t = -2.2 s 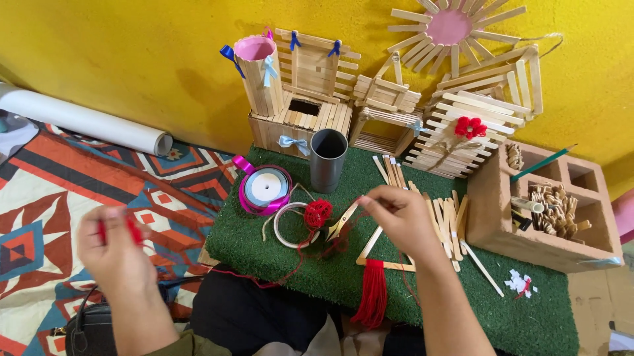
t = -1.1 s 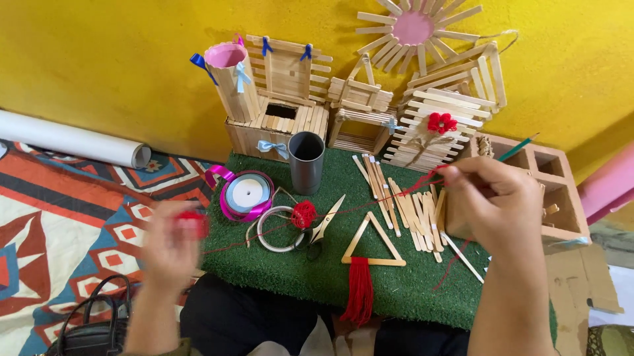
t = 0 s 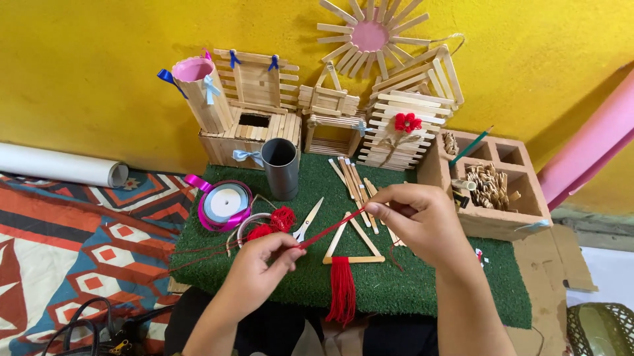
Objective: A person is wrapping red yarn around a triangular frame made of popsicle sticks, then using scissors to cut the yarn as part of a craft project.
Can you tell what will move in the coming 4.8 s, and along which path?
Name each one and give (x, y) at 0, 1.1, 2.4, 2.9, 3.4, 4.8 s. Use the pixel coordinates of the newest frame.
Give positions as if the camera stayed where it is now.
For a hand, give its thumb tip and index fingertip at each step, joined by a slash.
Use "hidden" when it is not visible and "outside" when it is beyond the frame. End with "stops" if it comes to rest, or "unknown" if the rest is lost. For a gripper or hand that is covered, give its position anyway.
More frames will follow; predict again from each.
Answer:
red yarn strand: (332, 228) (335, 256) (345, 285) (336, 294) (332, 293) (334, 301)
left hand: (300, 256)/(305, 255) (273, 267)/(274, 228) (341, 301)/(344, 297) (331, 296)/(333, 294) (327, 295)/(327, 275) (332, 303)/(326, 287)
right hand: (369, 209)/(368, 210) (396, 266)/(390, 261) (346, 287)/(343, 286) (333, 307)/(336, 302) (341, 302)/(347, 286) (338, 301)/(339, 296)

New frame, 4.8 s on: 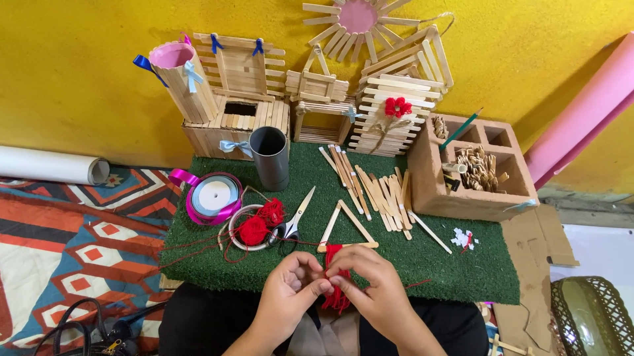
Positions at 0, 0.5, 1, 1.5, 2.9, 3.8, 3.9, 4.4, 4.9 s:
red yarn strand: (328, 284) (327, 284) (331, 284) (331, 285) (390, 254) (427, 294) (414, 278) (395, 245) (382, 255)
left hand: (326, 286)/(320, 271) (327, 291)/(319, 275) (328, 290)/(321, 273) (330, 293)/(319, 279) (289, 286)/(293, 282) (388, 317)/(410, 293) (382, 322)/(388, 337) (312, 275)/(321, 283) (298, 276)/(303, 274)
right hand: (332, 283)/(333, 278) (334, 286)/(330, 274) (340, 281)/(331, 269) (337, 289)/(325, 281) (494, 232)/(488, 227) (470, 289)/(464, 288) (475, 261)/(469, 264) (498, 216)/(494, 216) (481, 239)/(476, 238)

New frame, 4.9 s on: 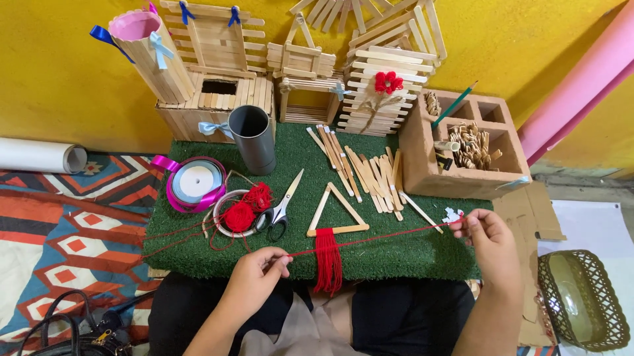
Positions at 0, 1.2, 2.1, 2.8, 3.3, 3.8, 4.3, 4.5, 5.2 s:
black-handled scissors: (279, 210) (279, 210) (279, 210) (279, 210) (279, 210) (284, 201) (360, 211) (375, 266) (324, 319)
red yarn strand: (371, 238) (378, 241) (383, 241) (385, 244) (378, 244) (391, 243) (361, 249) (390, 246) (387, 246)
left hand: (284, 263)/(290, 261) (295, 265)/(296, 251) (300, 264)/(301, 250) (299, 262)/(304, 252) (300, 265)/(304, 251) (297, 271)/(292, 259) (301, 271)/(305, 253) (303, 271)/(304, 247) (300, 264)/(300, 261)
right hand: (472, 219)/(467, 218) (470, 220)/(465, 219) (468, 225)/(464, 223) (465, 237)/(463, 236) (462, 223)/(464, 213) (266, 239)/(274, 217) (386, 228)/(367, 217) (399, 285)/(393, 304) (317, 355)/(319, 331)

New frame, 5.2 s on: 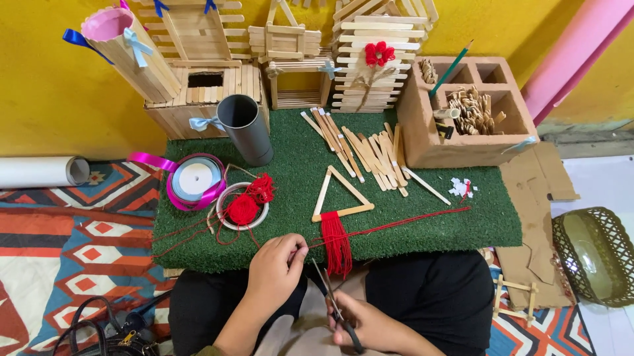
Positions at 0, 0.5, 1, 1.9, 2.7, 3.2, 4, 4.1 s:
black-handled scissors: (334, 304) (330, 289) (320, 278) (319, 272) (318, 274) (324, 284) (374, 272) (363, 274)
left hand: (304, 252)/(303, 250) (301, 250)/(301, 249) (300, 251)/(301, 248) (302, 250)/(302, 247) (283, 241)/(284, 239) (312, 263)/(316, 257) (312, 263)/(309, 262) (332, 273)/(327, 269)
right hand: (329, 340)/(330, 316) (323, 319)/(331, 307) (309, 299)/(313, 286) (308, 293)/(317, 289) (339, 279)/(318, 296) (324, 290)/(316, 296) (347, 289)/(354, 273) (341, 285)/(348, 263)

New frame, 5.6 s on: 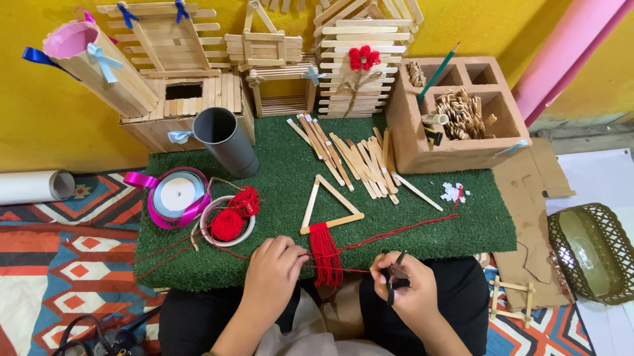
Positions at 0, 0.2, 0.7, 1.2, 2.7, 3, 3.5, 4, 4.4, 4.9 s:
black-handled scissors: (393, 274) (403, 266) (463, 239) (476, 214) (311, 301) (307, 288) (304, 281) (304, 283) (305, 284) (337, 291)
red yarn strand: (342, 269) (347, 265) (372, 248) (373, 237) (363, 241) (363, 239) (362, 240) (361, 241) (368, 239) (368, 239)
left hand: (305, 259)/(305, 254) (299, 261)/(298, 258) (297, 266)/(298, 257) (284, 258)/(281, 253) (286, 260)/(285, 259) (287, 261)/(286, 257) (287, 261)/(286, 258) (286, 261)/(286, 258) (280, 260)/(279, 260) (272, 257)/(271, 256)
right hand: (375, 282)/(381, 269) (383, 274)/(390, 260) (442, 245)/(452, 231) (463, 219)/(472, 206) (302, 324)/(308, 316) (294, 311)/(304, 303) (292, 302)/(303, 297) (296, 305)/(304, 300) (305, 295)/(298, 300) (323, 317)/(323, 300)

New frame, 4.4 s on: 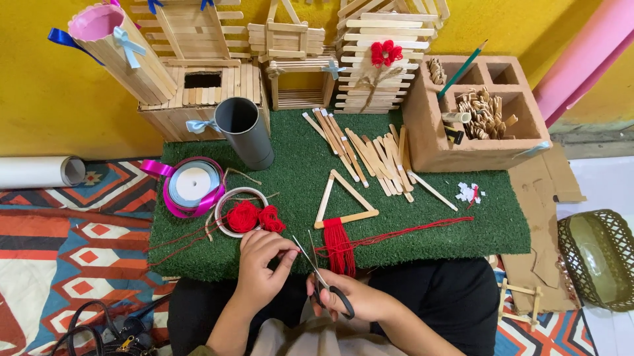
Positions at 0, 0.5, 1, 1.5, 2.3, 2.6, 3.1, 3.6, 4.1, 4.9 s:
black-handled scissors: (320, 279) (354, 286) (359, 259) (460, 231) (491, 212) (490, 212) (468, 238) (315, 292) (309, 277) (309, 284)
red yarn strand: hidden hidden (325, 272) (362, 242) (364, 233) (364, 233) (364, 236) (372, 237) (370, 238) (380, 237)
left hand: (297, 254)/(296, 254) (289, 251)/(287, 250) (319, 278)/(326, 265) (280, 254)/(288, 245) (261, 248)/(264, 242) (264, 248)/(268, 244) (265, 248)/(266, 244) (269, 253)/(270, 251) (268, 254)/(270, 252) (259, 250)/(261, 249)
right hand: (322, 290)/(312, 294) (341, 311)/(340, 295) (336, 280)/(345, 262) (433, 240)/(444, 229) (471, 219)/(486, 208) (472, 219)/(486, 207) (433, 255)/(438, 244) (306, 312)/(308, 306) (295, 293)/(302, 289) (321, 290)/(299, 308)

